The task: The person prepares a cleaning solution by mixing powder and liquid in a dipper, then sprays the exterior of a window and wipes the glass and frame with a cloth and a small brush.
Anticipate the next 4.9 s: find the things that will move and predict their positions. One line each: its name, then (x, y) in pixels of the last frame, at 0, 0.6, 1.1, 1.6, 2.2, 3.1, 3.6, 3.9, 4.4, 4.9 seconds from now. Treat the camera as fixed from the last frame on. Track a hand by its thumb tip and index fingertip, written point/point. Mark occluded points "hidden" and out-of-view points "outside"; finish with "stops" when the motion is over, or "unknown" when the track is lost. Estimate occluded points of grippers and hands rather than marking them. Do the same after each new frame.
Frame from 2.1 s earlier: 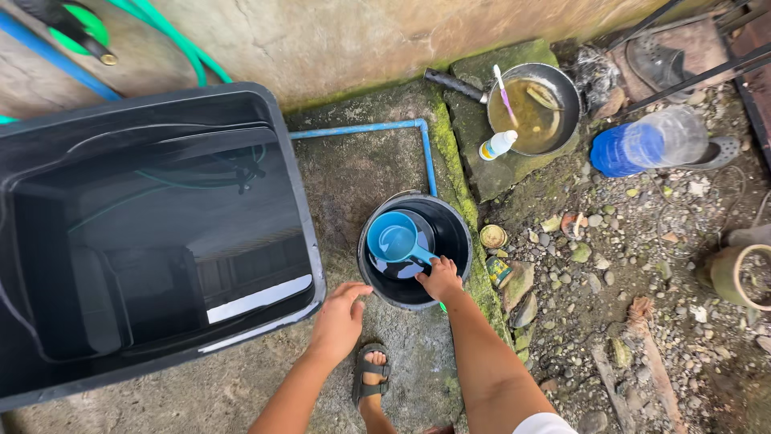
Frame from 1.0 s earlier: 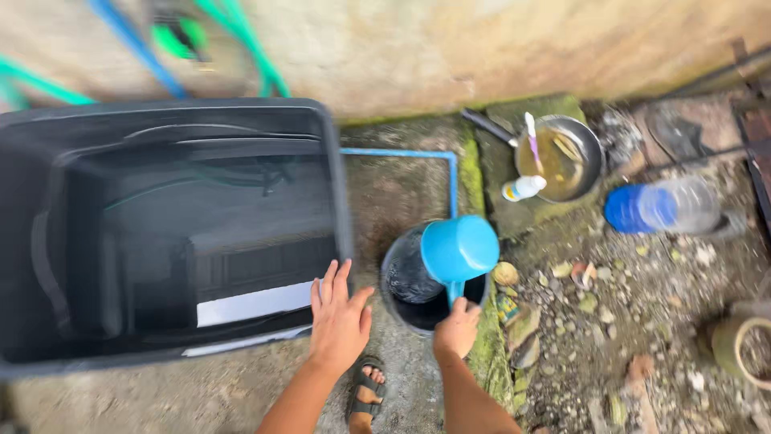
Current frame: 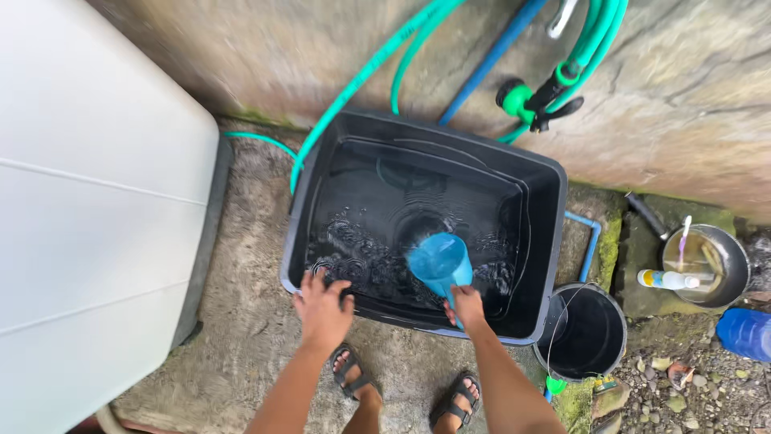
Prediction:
blue plastic dipper: (441, 264) (353, 269) outside hidden hidden hidden hidden hidden hidden hidden
left hand: (350, 299)/(347, 284) (282, 307)/(276, 286) outside unknown
right hand: (452, 287)/(448, 294) (408, 309)/(408, 315) outside outside outside unknown

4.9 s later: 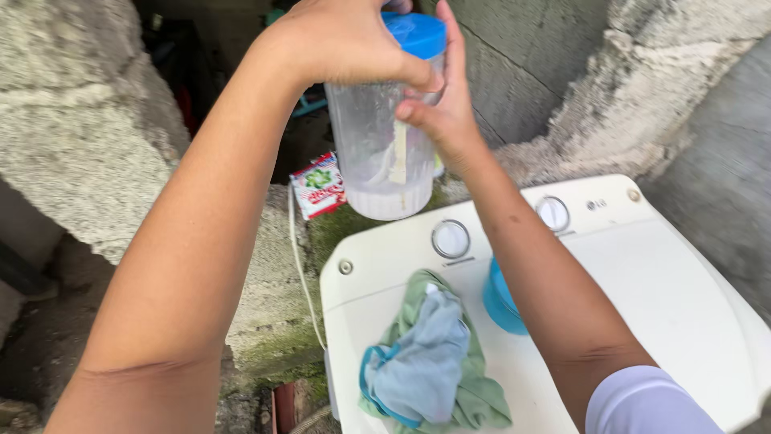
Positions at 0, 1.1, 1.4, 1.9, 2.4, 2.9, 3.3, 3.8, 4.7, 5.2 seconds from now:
clear jar of white powder: (385, 139) (711, 320) (617, 306) (604, 303) (606, 308) (584, 304) (606, 289) (608, 261) (662, 274) (662, 274)
blue jar lid: (410, 35) (674, 245) (602, 259) (608, 252) (610, 242) (566, 266) (644, 265) (617, 220) (638, 182) (587, 182)
left hand: (422, 83)/(401, 16) (603, 282)/(690, 220) (556, 292)/(620, 253) (584, 285)/(628, 238) (604, 274)/(619, 212) (515, 294)/(584, 288) (611, 306)/(665, 257) (563, 246)/(630, 163) (653, 173)/(618, 124) (593, 150)/(566, 136)
right hand: (402, 116)/(446, 11) (589, 277)/(665, 189) (531, 282)/(604, 223) (535, 282)/(614, 226) (547, 277)/(615, 216) (524, 301)/(574, 235) (552, 285)/(616, 265) (534, 246)/(618, 218) (648, 238)/(674, 215) (565, 233)/(564, 226)

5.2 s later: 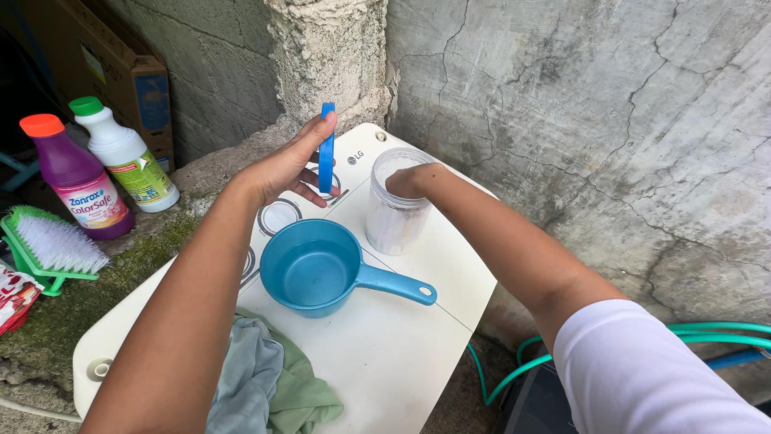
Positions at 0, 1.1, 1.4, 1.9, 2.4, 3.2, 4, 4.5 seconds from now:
clear jar of white powder: (398, 205) (398, 205) (398, 205) (398, 205) (398, 205) (377, 175) (174, 244) (192, 278)
blue jar lid: (326, 148) (273, 142) (267, 141) (355, 138) (379, 130) (368, 129) (104, 163) (107, 261)
white plastic spoon: hidden (327, 225) (329, 187) (410, 167) (424, 180) hidden outside outside
left hand: (330, 119)/(327, 116) (275, 107)/(279, 106) (268, 109)/(270, 104) (379, 122)/(361, 108) (407, 123)/(381, 105) (410, 137)/(370, 99) (180, 170)/(217, 82) (193, 238)/(194, 156)
right hand: (394, 196)/(392, 191) (364, 217)/(354, 213) (364, 190)/(357, 183) (450, 151)/(437, 150) (439, 159)/(435, 148) (368, 198)/(400, 124) (238, 196)/(218, 124) (223, 262)/(174, 194)

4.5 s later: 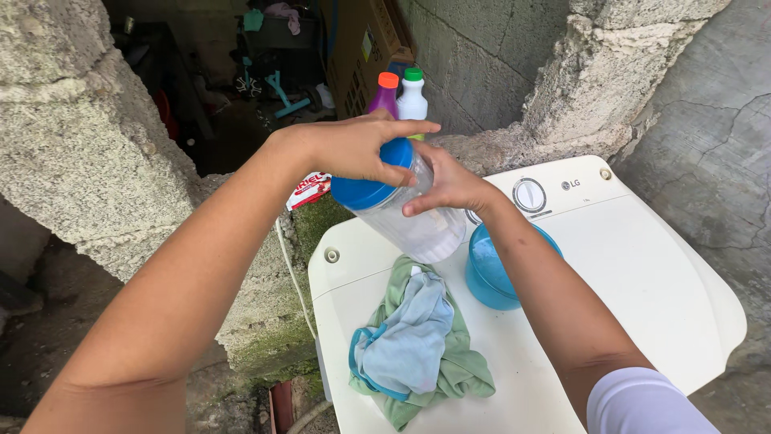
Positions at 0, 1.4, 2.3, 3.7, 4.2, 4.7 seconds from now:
clear jar of white powder: (410, 215) (240, 151) stops
blue jar lid: (371, 176) (221, 80) stops
purple Zonrox bottle: (383, 101) (383, 101) (484, 164) (551, 224) (550, 223) (543, 226)
orange bottle cap: (388, 80) (388, 80) hidden hidden (460, 178) (466, 183)
left hand: (411, 186)/(430, 125) (390, 125)/(378, 93) (480, 106)/(460, 104) (466, 162)/(445, 195) (459, 163)/(440, 196) (468, 166)/(447, 197)
right hand: (405, 214)/(391, 147) (397, 147)/(398, 139) (465, 197)/(478, 158) (548, 229)/(530, 216) (543, 222)/(538, 217) (536, 219)/(531, 219)

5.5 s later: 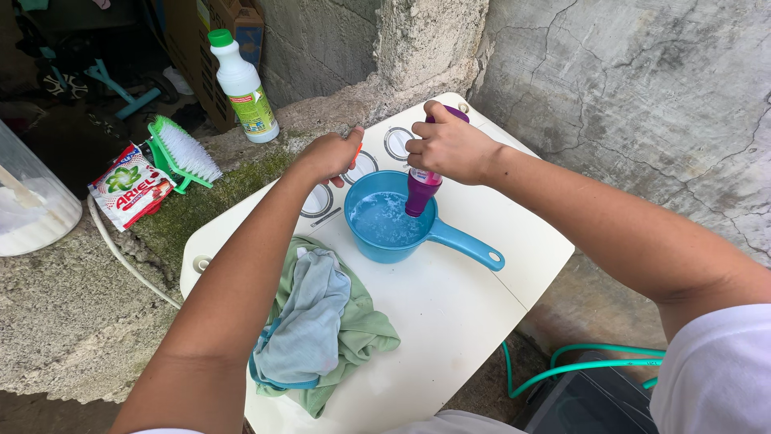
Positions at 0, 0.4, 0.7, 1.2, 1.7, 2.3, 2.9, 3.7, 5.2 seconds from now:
purple Zonrox bottle: (426, 177) (420, 178) (419, 180) (419, 177) (443, 167) (467, 174) (452, 150) (337, 152) (218, 102)
orange bottle cap: (358, 149) (358, 151) (360, 148) (363, 148) (367, 150) (381, 146) (399, 129) (318, 85) (205, 43)
left hand: (361, 130)/(350, 169) (362, 131)/(349, 169) (364, 129)/(352, 167) (368, 131)/(355, 168) (373, 130)/(360, 167) (393, 134)/(383, 146) (417, 118)/(408, 122) (340, 96)/(313, 102) (228, 75)/(185, 43)
right hand: (432, 160)/(428, 162) (427, 161)/(419, 162) (428, 164)/(417, 165) (433, 158)/(419, 161) (456, 149)/(447, 155) (478, 200)/(469, 165) (452, 181)/(469, 132) (359, 171)/(371, 121) (380, 163)/(388, 153)

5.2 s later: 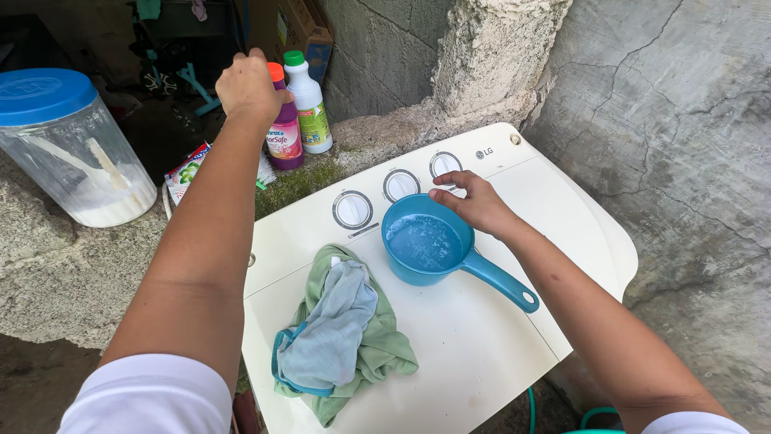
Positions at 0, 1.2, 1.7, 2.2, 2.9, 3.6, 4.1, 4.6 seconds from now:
blue plastic dipper: (430, 239) (424, 294) (367, 361) outside outside outside outside outside
purple Zonrox bottle: (283, 127) (235, 220) hidden hidden hidden hidden hidden hidden
left hand: (291, 102)/(257, 71) (344, 248)/(363, 243) (253, 337)/(284, 328) outside outside outside outside outside
right hand: (431, 195)/(436, 185) (480, 288)/(474, 325) (433, 355)/(437, 390) outside outside outside outside outside

